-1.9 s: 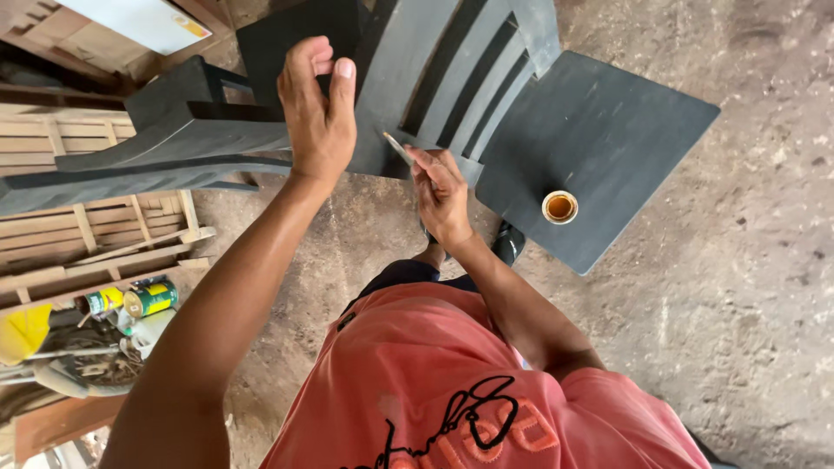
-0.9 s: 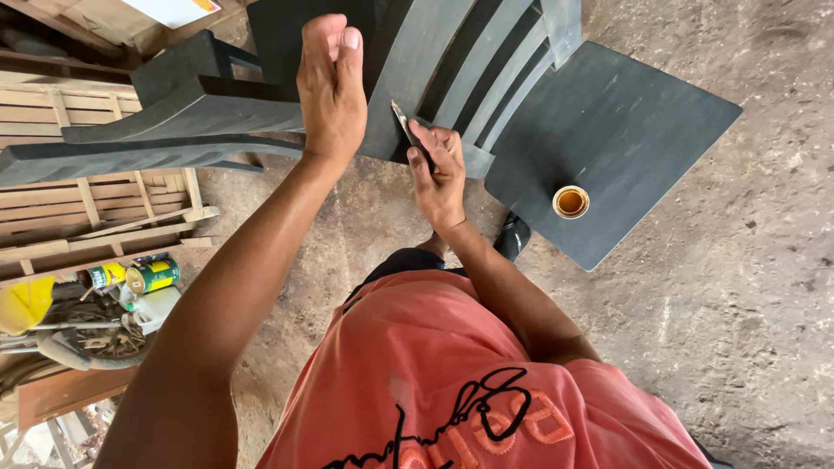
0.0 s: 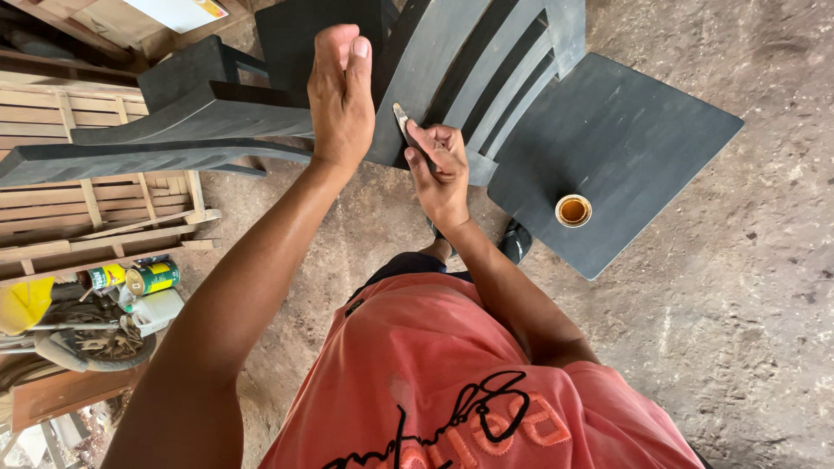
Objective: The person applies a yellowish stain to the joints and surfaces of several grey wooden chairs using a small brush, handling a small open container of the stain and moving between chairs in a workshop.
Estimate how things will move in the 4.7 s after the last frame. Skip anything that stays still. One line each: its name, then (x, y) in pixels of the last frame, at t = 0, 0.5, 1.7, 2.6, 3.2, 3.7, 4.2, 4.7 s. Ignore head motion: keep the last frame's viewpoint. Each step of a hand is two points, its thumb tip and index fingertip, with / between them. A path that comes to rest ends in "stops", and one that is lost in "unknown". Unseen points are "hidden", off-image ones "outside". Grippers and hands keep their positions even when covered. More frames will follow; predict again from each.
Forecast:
small metal putty knife: (405, 126) (405, 125) (397, 125) (456, 151) (429, 131) (434, 120) (432, 108) (423, 118)
left hand: (361, 45)/(357, 34) (355, 45)/(355, 38) (351, 49)/(358, 39) (432, 156)/(415, 131) (450, 169)/(432, 142) (455, 164)/(442, 127) stops
right hand: (409, 152)/(409, 127) (412, 153)/(409, 129) (407, 155)/(403, 130) (479, 181)/(468, 155) (451, 166)/(434, 136) (453, 153)/(440, 132) (451, 137)/(435, 118) (447, 154)/(432, 123)

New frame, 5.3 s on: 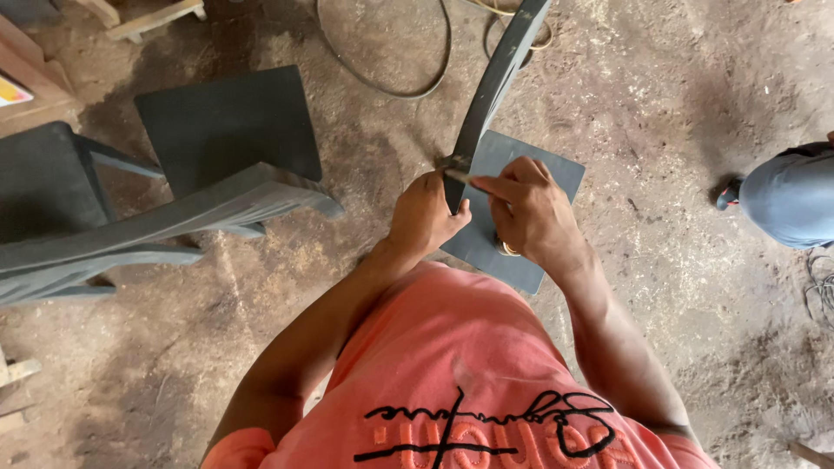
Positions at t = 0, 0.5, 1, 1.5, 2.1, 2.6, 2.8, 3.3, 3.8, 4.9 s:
small metal putty knife: (464, 179) (569, 215) (532, 252) (561, 246) (523, 119) (532, 72) (531, 72) (519, 71) stops
left hand: (466, 202)/(445, 183) (470, 202)/(452, 172) (464, 203)/(448, 182) (494, 194)/(465, 145) (500, 113)/(473, 65) stops
right hand: (499, 193)/(482, 177) (582, 235)/(578, 226) (543, 260)/(536, 256) (571, 253)/(567, 249) (522, 135)/(528, 126) (532, 95)/(535, 79) (531, 94)/(535, 77) (515, 98)/(527, 76) (515, 96)/(526, 73) (522, 98)/(528, 74)

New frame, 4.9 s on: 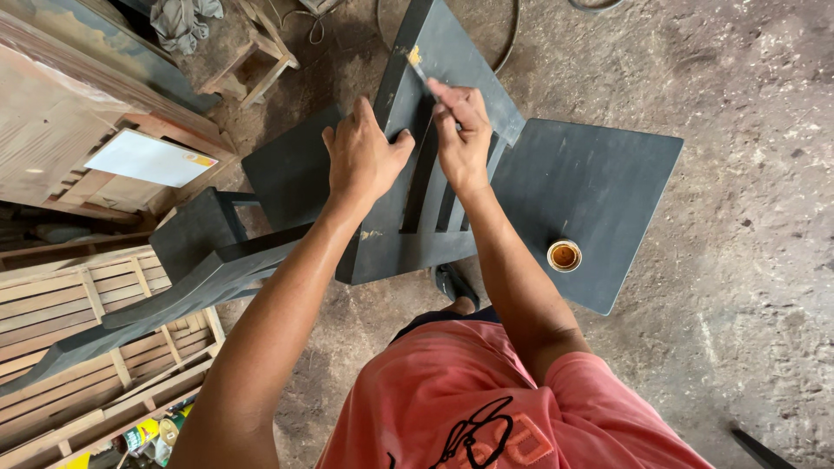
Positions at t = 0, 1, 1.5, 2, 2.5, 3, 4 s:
small metal putty knife: (424, 77) (425, 83) (425, 96) (435, 96) (447, 99) (435, 106) (452, 101)
right hand: (440, 112)/(430, 85) (442, 118)/(439, 94) (442, 120)/(439, 95) (443, 126)/(442, 102) (447, 128)/(447, 105) (447, 127)/(445, 104) (453, 130)/(453, 107)

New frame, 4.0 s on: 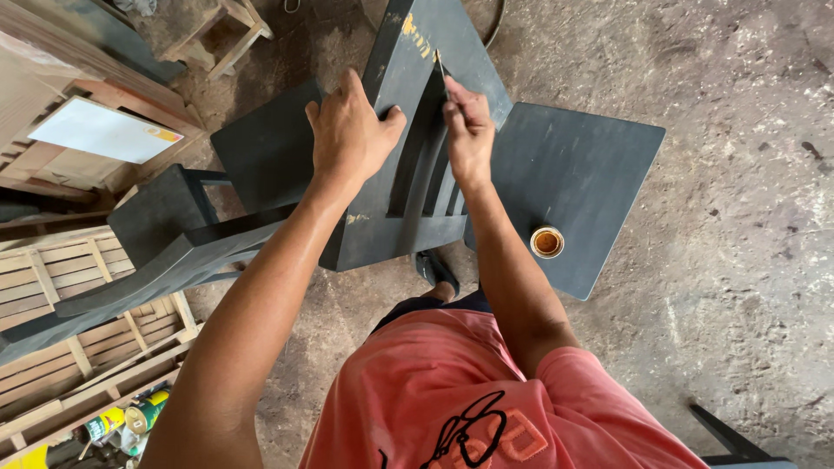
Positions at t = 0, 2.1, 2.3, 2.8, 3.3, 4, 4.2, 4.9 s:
small metal putty knife: (444, 76) (462, 338) (457, 347) (482, 287) (439, 234) (401, 232) (398, 236) (433, 207)
left hand: (395, 112)/(351, 77) (294, 114)/(286, 119) (167, 111)/(171, 99) (438, 315)/(420, 296) (486, 222)/(482, 194) (498, 256)/(492, 211) (498, 256)/(491, 211) (496, 246)/(490, 202)
right hand: (445, 107)/(445, 83) (462, 351)/(465, 344) (465, 365)/(466, 355) (491, 298)/(486, 286) (458, 251)/(451, 235) (413, 247)/(411, 229) (410, 251)/(404, 235) (436, 226)/(432, 212)

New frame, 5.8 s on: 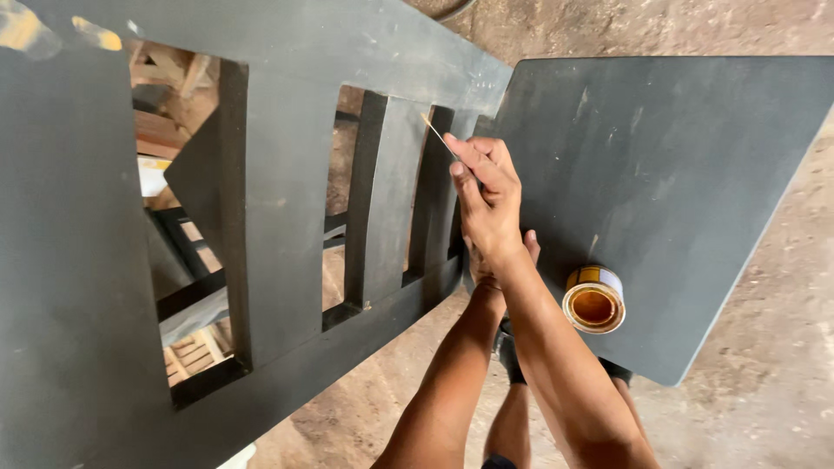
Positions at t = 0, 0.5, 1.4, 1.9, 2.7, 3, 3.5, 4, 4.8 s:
small metal putty knife: (442, 139) (438, 125) (422, 123) (479, 165) (474, 136) (465, 141) (491, 143) (522, 94) (509, 114)
left hand: (541, 238)/(507, 214) (541, 233)/(507, 206) (544, 236)/(509, 206) (532, 232)/(496, 206) (533, 222)/(500, 189) (538, 220)/(499, 194) (533, 224)/(497, 189) (534, 231)/(502, 199) (545, 228)/(505, 195)
right hand: (456, 167)/(450, 141) (447, 154)/(445, 127) (433, 156)/(437, 122) (475, 190)/(466, 170) (469, 159)/(474, 137) (468, 166)/(476, 138) (489, 176)/(487, 155) (529, 127)/(530, 100) (506, 147)/(520, 113)

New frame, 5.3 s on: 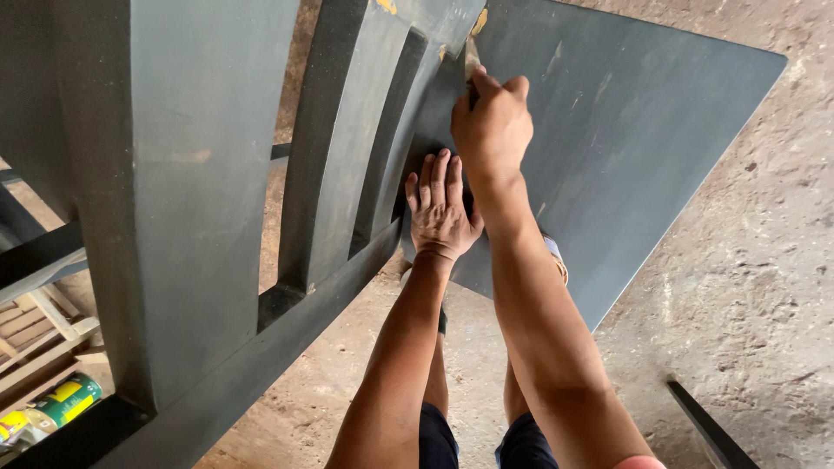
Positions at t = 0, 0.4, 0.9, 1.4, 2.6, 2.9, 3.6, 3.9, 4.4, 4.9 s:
small metal putty knife: (472, 61) (474, 55) (496, 22) (491, 28) (511, 23) (532, 21) (500, 35) (500, 44) (524, 165) (569, 323)
right hand: (470, 100)/(483, 64) (468, 95)/(478, 60) (508, 52)/(505, 31) (513, 52)/(508, 26) (528, 59)/(523, 25) (550, 64)/(543, 28) (526, 72)/(507, 45) (526, 87)/(506, 62) (551, 200)/(547, 178) (594, 360)/(589, 341)

